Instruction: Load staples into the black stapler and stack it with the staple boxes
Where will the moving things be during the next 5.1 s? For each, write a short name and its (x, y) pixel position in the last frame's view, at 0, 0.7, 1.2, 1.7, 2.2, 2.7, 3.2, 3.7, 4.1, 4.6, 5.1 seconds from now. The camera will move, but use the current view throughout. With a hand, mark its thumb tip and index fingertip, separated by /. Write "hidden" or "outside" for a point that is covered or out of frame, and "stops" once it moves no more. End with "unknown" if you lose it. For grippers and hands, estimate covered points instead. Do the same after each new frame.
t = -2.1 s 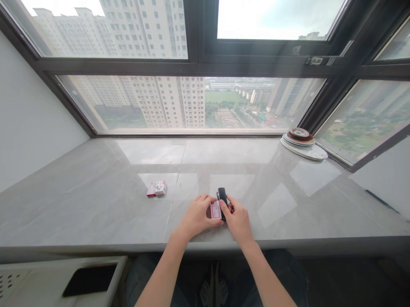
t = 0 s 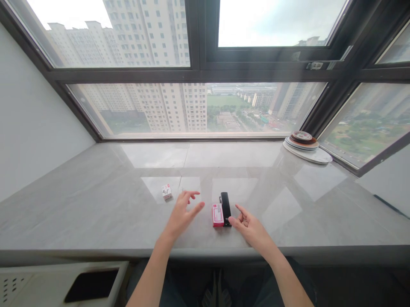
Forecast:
black stapler: (225, 209) (225, 208) (260, 205) (292, 202) stops
pink staple box: (218, 213) (217, 213) (250, 210) (288, 209) stops
small white patterned box: (167, 192) (216, 196) (244, 193) (276, 192) stops
left hand: (197, 202)/(195, 194) (214, 195)/(216, 195) (244, 193)/(232, 186) (280, 191)/(264, 184) (207, 211)/(211, 203) (205, 216)/(205, 199) (205, 215)/(205, 199) (208, 213)/(206, 197) (209, 212)/(206, 196) (216, 212)/(212, 194) (217, 213)/(213, 195)
right hand: (230, 220)/(236, 205) (222, 226)/(221, 208) unknown

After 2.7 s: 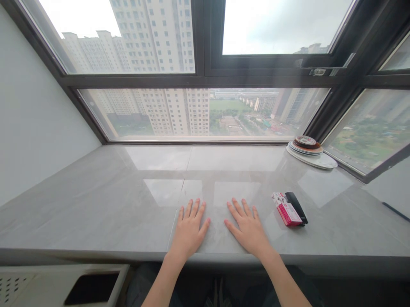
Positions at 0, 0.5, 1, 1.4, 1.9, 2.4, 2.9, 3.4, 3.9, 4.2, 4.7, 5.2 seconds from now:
black stapler: (297, 208) (297, 208) (297, 208) (297, 208) (297, 208) (297, 208) (297, 208) (297, 208) (270, 207) (221, 204) (244, 210) (243, 209)
pink staple box: (291, 213) (291, 213) (291, 213) (291, 213) (291, 213) (291, 213) (291, 213) (291, 213) (261, 209) (214, 209) (201, 206) (184, 193)
small white patterned box: (279, 199) (279, 199) (279, 199) (279, 199) (279, 199) (279, 199) (279, 199) (279, 199) (258, 196) (214, 194) (210, 190) (210, 190)
left hand: (208, 220)/(208, 203) (208, 219)/(208, 203) (211, 217)/(209, 200) (212, 216)/(209, 200) (219, 217)/(215, 198) (220, 217)/(216, 199) (221, 219)/(217, 200) (221, 219)/(217, 200) (221, 218)/(217, 200) (211, 208)/(210, 198) (206, 206)/(197, 192) (188, 194)/(182, 186)

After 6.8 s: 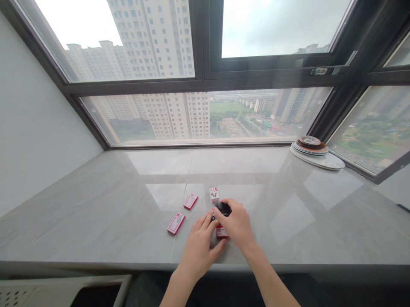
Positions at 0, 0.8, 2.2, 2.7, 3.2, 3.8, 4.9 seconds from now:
black stapler: (223, 211) (230, 215) (230, 215) (230, 215) (227, 213) (225, 211) (241, 221)
pink staple box: (221, 232) (228, 231) (227, 232) (227, 230) (228, 231) (204, 235) (214, 210)
left hand: (222, 240)/(223, 219) (220, 239)/(219, 229) (217, 239)/(218, 226) (216, 227)/(218, 234) (224, 228)/(224, 219) (207, 234)/(206, 231) (218, 209)/(211, 191)
right hand: (218, 208)/(221, 205) (234, 226)/(238, 235) (231, 231)/(230, 234) (240, 228)/(245, 237) (236, 208)/(237, 204) (225, 215)/(228, 210) (237, 217)/(241, 226)

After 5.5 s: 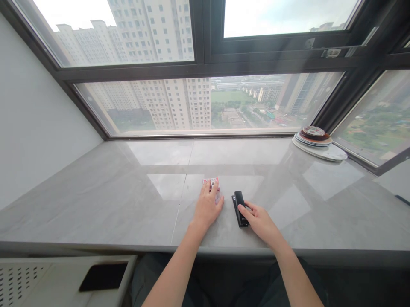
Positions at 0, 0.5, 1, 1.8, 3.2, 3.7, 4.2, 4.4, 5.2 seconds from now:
black stapler: (240, 209) (215, 202) (175, 197) stops
pink staple box: (217, 197) hidden hidden hidden (164, 204) stops
small white patterned box: (214, 183) (207, 190) (169, 187) stops
left hand: (222, 197)/(219, 181) (208, 202)/(212, 192) (168, 194)/(172, 189) (167, 190)/(171, 188) unknown
right hand: (240, 207)/(237, 202) (214, 203)/(212, 197) (172, 215)/(174, 198) (171, 214)/(174, 196) (223, 217)/(220, 200) (224, 216)/(221, 200) (226, 215)/(226, 198) stops

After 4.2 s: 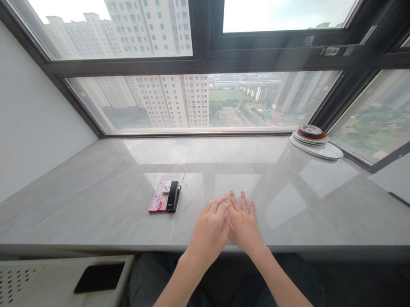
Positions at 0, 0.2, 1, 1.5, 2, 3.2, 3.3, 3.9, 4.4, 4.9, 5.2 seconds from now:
black stapler: (173, 196) (173, 196) (173, 196) (173, 196) (183, 187) (225, 195) stops
pink staple box: (163, 202) (163, 202) (163, 202) (163, 202) (163, 202) (167, 199) (167, 199) (229, 215) (228, 215) (223, 216) (229, 216)
left hand: (229, 220)/(232, 209) (212, 215)/(210, 198) unknown
right hand: (226, 214)/(225, 196) (223, 213)/(225, 196) (224, 214)/(226, 196) (216, 206)/(218, 194) (182, 193)/(185, 183) (269, 202)/(270, 195) (268, 207)/(267, 200) (233, 211)/(236, 220) (234, 213)/(233, 216) (229, 213)/(229, 216) (240, 214)/(241, 216)

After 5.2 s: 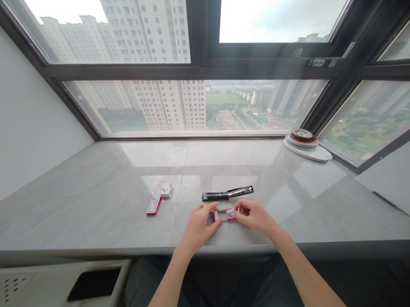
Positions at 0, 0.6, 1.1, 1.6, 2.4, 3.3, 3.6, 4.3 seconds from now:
black stapler: (222, 195) (222, 195) (222, 201) (224, 203) (226, 205) (231, 200) (246, 203) (226, 208)
left hand: (220, 221)/(221, 204) (218, 214)/(221, 211) (213, 208)/(212, 202) (213, 212)/(213, 205) (214, 211)/(213, 205) (208, 213)/(215, 201) (214, 227)/(229, 214) (208, 214)/(207, 202)
right hand: (237, 213)/(237, 216) (230, 223)/(229, 214) (221, 208)/(219, 207) (218, 205)/(215, 205) (239, 205)/(238, 212) (230, 199)/(232, 197) (243, 198)/(242, 196) (228, 204)/(227, 198)

